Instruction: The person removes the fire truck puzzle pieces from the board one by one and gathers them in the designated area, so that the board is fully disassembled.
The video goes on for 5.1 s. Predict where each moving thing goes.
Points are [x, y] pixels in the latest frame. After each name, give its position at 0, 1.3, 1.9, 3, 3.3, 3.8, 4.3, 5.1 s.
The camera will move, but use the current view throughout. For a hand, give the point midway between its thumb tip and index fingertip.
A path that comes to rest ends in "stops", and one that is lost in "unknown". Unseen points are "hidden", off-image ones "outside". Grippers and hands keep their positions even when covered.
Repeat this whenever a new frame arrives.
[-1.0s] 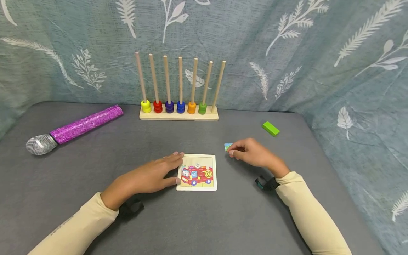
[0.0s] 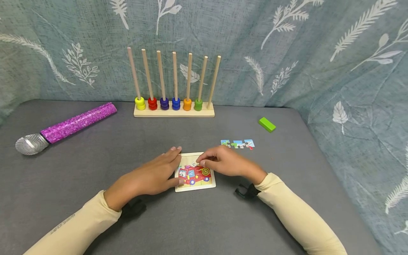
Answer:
puzzle piece with truck windshield: [183, 172] [183, 172] [183, 173] [184, 173] [188, 173] [199, 169] [208, 164] [220, 160]
right hand: [192, 163] [183, 167] [182, 167] [178, 170] [181, 167] [191, 163] [200, 159] [212, 155]

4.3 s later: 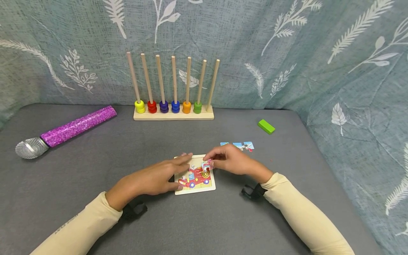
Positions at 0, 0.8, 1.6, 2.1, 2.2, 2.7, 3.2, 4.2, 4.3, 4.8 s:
puzzle piece with truck windshield: [208, 166] [219, 162] [228, 160] [228, 160] [228, 160] [229, 161] hidden hidden hidden hidden
right hand: [200, 161] [212, 157] [220, 155] [220, 155] [220, 156] [219, 153] [210, 158] [191, 163] stops

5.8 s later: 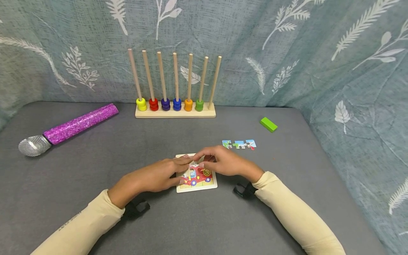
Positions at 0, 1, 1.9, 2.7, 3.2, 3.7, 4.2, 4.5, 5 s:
red puzzle piece with blue window: [195, 172] [195, 172] [195, 171] [210, 162] [221, 158] [231, 158] [237, 158] [241, 157] [243, 157]
right hand: [189, 162] [187, 163] [186, 170] [202, 159] [209, 152] [219, 152] [226, 152] [229, 151] [232, 151]

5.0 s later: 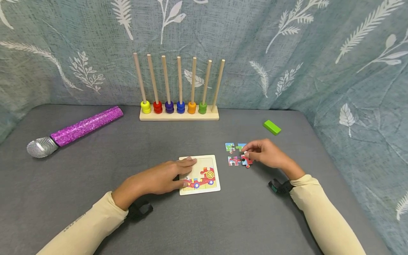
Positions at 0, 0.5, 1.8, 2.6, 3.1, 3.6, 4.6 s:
right hand: [235, 154] [235, 154] [227, 153] [217, 162] [209, 165] [203, 165] [199, 168]

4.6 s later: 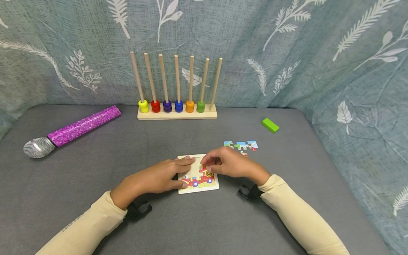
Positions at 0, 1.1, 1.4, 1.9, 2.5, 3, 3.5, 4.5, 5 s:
red puzzle piece with yellow hose reel: [207, 172] [207, 172] [206, 173] [207, 172] [214, 167] [226, 162] [235, 159] [250, 155] [254, 156]
right hand: [198, 167] [196, 170] [198, 171] [200, 171] [207, 165] [217, 161] [226, 158] [240, 152] [244, 152]

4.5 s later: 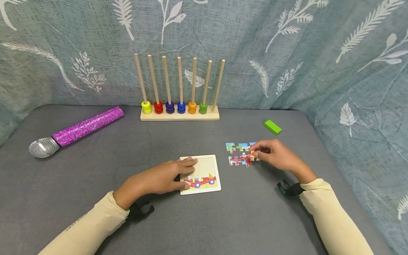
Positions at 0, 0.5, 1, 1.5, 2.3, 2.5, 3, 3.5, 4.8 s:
right hand: [243, 153] [246, 154] [245, 155] [247, 154] [240, 154] [235, 155] [223, 161] [212, 165] [190, 176]

